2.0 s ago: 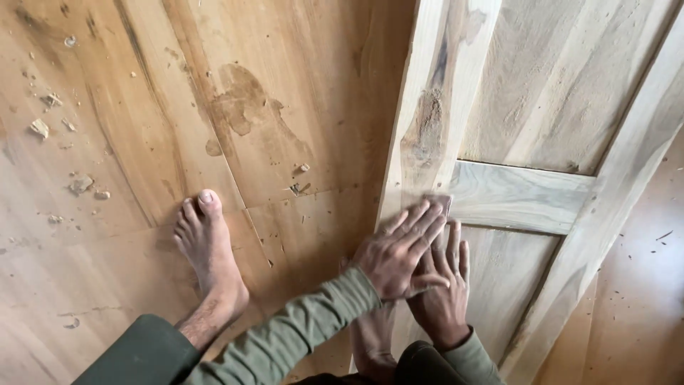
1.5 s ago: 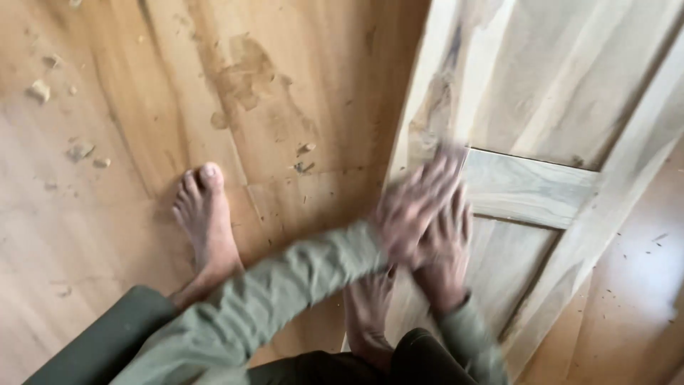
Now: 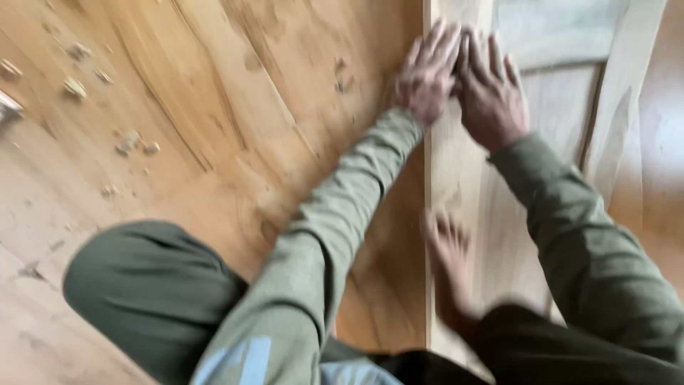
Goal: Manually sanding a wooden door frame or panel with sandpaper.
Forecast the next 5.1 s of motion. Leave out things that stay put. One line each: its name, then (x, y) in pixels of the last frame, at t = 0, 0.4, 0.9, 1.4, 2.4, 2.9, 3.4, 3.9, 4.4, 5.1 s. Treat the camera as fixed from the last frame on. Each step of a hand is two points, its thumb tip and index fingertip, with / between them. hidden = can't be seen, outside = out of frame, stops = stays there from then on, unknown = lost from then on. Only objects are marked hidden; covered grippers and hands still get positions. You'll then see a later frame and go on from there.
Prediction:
small piece of sandpaper: (464, 43) (467, 52) (459, 166) (455, 66) (463, 147) outside (457, 208) (457, 16) (461, 182) (457, 206)
left hand: (455, 85)/(462, 43) (457, 82)/(461, 43) (450, 184)/(448, 161) (442, 95)/(441, 80) (453, 176)/(450, 171) (428, 36)/(443, 5) (448, 229)/(449, 207) (439, 60)/(446, 22) (452, 204)/(453, 186) (453, 227)/(445, 234)
right hand: (458, 95)/(465, 53) (462, 95)/(464, 50) (448, 195)/(455, 158) (447, 106)/(453, 66) (460, 184)/(462, 152) (442, 50)/(444, 8) (453, 234)/(456, 205) (448, 68)/(447, 27) (458, 209)/(461, 179) (455, 233)/(461, 203)

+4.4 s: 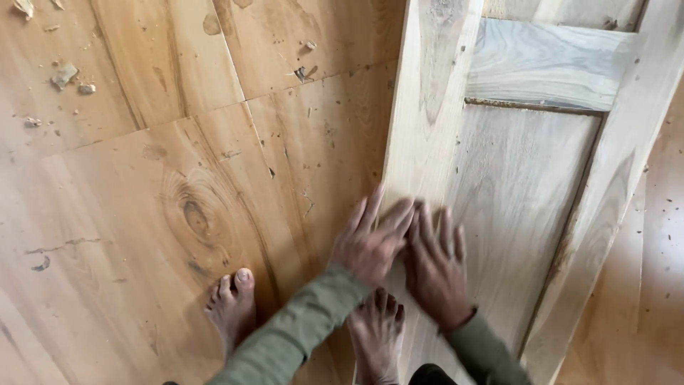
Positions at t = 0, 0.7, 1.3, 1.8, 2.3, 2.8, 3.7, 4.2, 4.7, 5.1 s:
small piece of sandpaper: (415, 213) (405, 239) (419, 53) (404, 147) (421, 49) hidden hidden (414, 230) (432, 108) (402, 193)
left hand: (400, 236)/(406, 216) (396, 263)/(389, 269) (401, 98)/(407, 62) (385, 180)/(395, 160) (402, 79)/(417, 43) outside (449, 45)/(452, 23) (398, 247)/(411, 226) (408, 142)/(422, 109) (385, 213)/(396, 195)
right hand: (405, 243)/(413, 209) (395, 269)/(407, 235) (406, 107)/(410, 62) (392, 186)/(399, 146) (410, 85)/(418, 39) outside (455, 52)/(456, 21) (403, 257)/(414, 223) (407, 158)/(415, 131) (388, 227)/(396, 191)

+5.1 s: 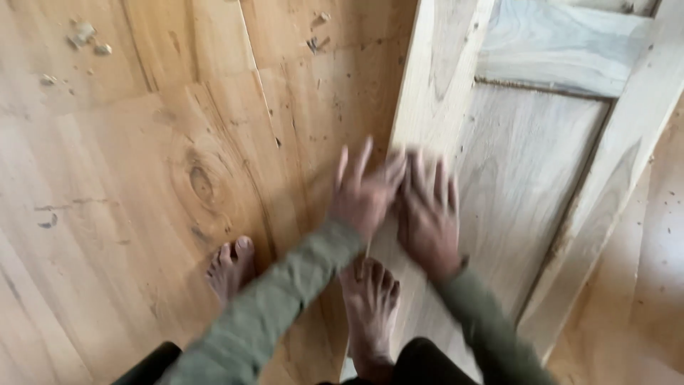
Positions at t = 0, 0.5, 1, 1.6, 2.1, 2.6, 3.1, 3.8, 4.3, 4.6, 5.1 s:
small piece of sandpaper: (408, 161) (423, 111) (405, 212) (407, 205) (402, 209) (383, 296) (424, 101) (450, 114) (412, 262) (392, 295) (424, 108)
left hand: (390, 182)/(402, 165) (407, 144)/(418, 117) (391, 244)/(400, 211) (386, 230)/(401, 203) (390, 237)/(399, 205) (370, 309)/(380, 287) (404, 126)/(415, 101) (424, 135)/(435, 117) (394, 279)/(407, 261) (376, 309)/(389, 294) (404, 121)/(421, 103)
right hand: (392, 194)/(403, 159) (411, 158)/(407, 129) (396, 250)/(398, 219) (392, 244)/(395, 223) (392, 247)/(400, 213) (371, 321)/(382, 293) (404, 140)/(415, 103) (431, 150)/(438, 113) (401, 289)/(407, 264) (385, 318)/(394, 293) (407, 140)/(419, 103)

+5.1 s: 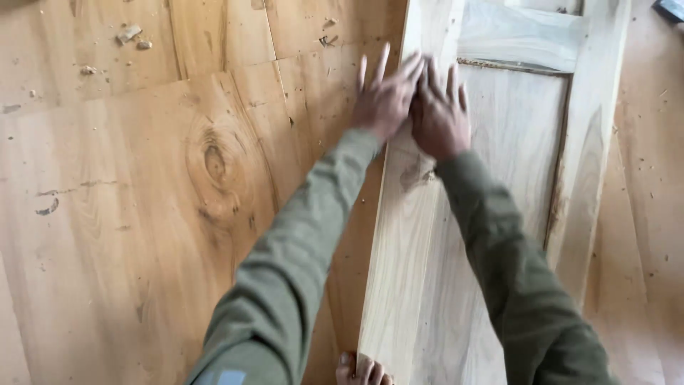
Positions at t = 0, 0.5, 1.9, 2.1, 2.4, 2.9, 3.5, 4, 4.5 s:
small piece of sandpaper: (424, 68) (404, 275) hidden (402, 156) (394, 308) (406, 272) (421, 228) (422, 176) (408, 238)
left hand: (407, 82)/(420, 70) (389, 295)/(399, 273) unknown
right hand: (411, 97)/(419, 66) (396, 302)/(405, 269) (404, 130)/(400, 122) (396, 191)/(401, 162) (388, 336)/(393, 303) (427, 147)/(419, 125) (406, 256)/(415, 227) (411, 215)/(413, 187) (395, 268)/(401, 239)

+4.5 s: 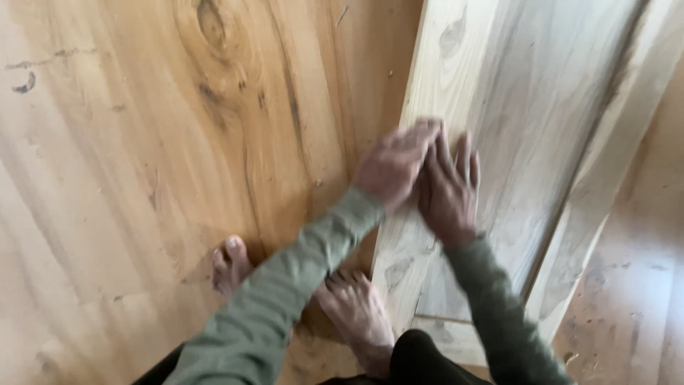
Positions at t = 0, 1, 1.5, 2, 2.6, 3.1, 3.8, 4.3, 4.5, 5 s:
small piece of sandpaper: (436, 133) (407, 244) (403, 245) (402, 245) (406, 246) (387, 314) (392, 311) (430, 185) (421, 236) (405, 334)
left hand: (418, 152)/(430, 128) (390, 269)/(394, 254) (387, 264)/(394, 247) (397, 279)/(398, 255) (391, 272)/(400, 251) (374, 335)/(380, 319) (378, 324)/(388, 308) (401, 299)/(406, 287) (404, 290)/(411, 278) outside/(391, 375)
right hand: (420, 166)/(427, 134) (401, 274)/(407, 246) (394, 278)/(400, 249) (409, 286)/(398, 251) (392, 287)/(401, 258) (379, 340)/(383, 313) (382, 342)/(385, 317) (416, 211)/(424, 181) (443, 153)/(439, 135) (396, 368)/(402, 342)

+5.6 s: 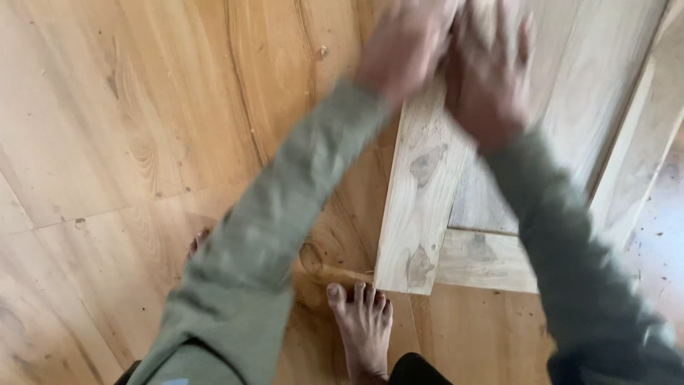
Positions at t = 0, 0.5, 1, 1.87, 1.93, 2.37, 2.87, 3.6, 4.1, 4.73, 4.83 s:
small piece of sandpaper: (417, 212) (422, 187) hidden hidden hidden (406, 249) (418, 184) (436, 80) (420, 205) hidden hidden
left hand: (349, 245)/(378, 225) (398, 211)/(408, 189) (429, 147)/(450, 117) (358, 277)/(361, 256) (396, 200)/(404, 179) (393, 280)/(402, 260) (410, 133)/(422, 106) (419, 106)/(427, 92) (412, 224)/(422, 202) unknown
right hand: (445, 63)/(447, 37) (403, 222)/(410, 187) (450, 50)/(459, 18) unknown

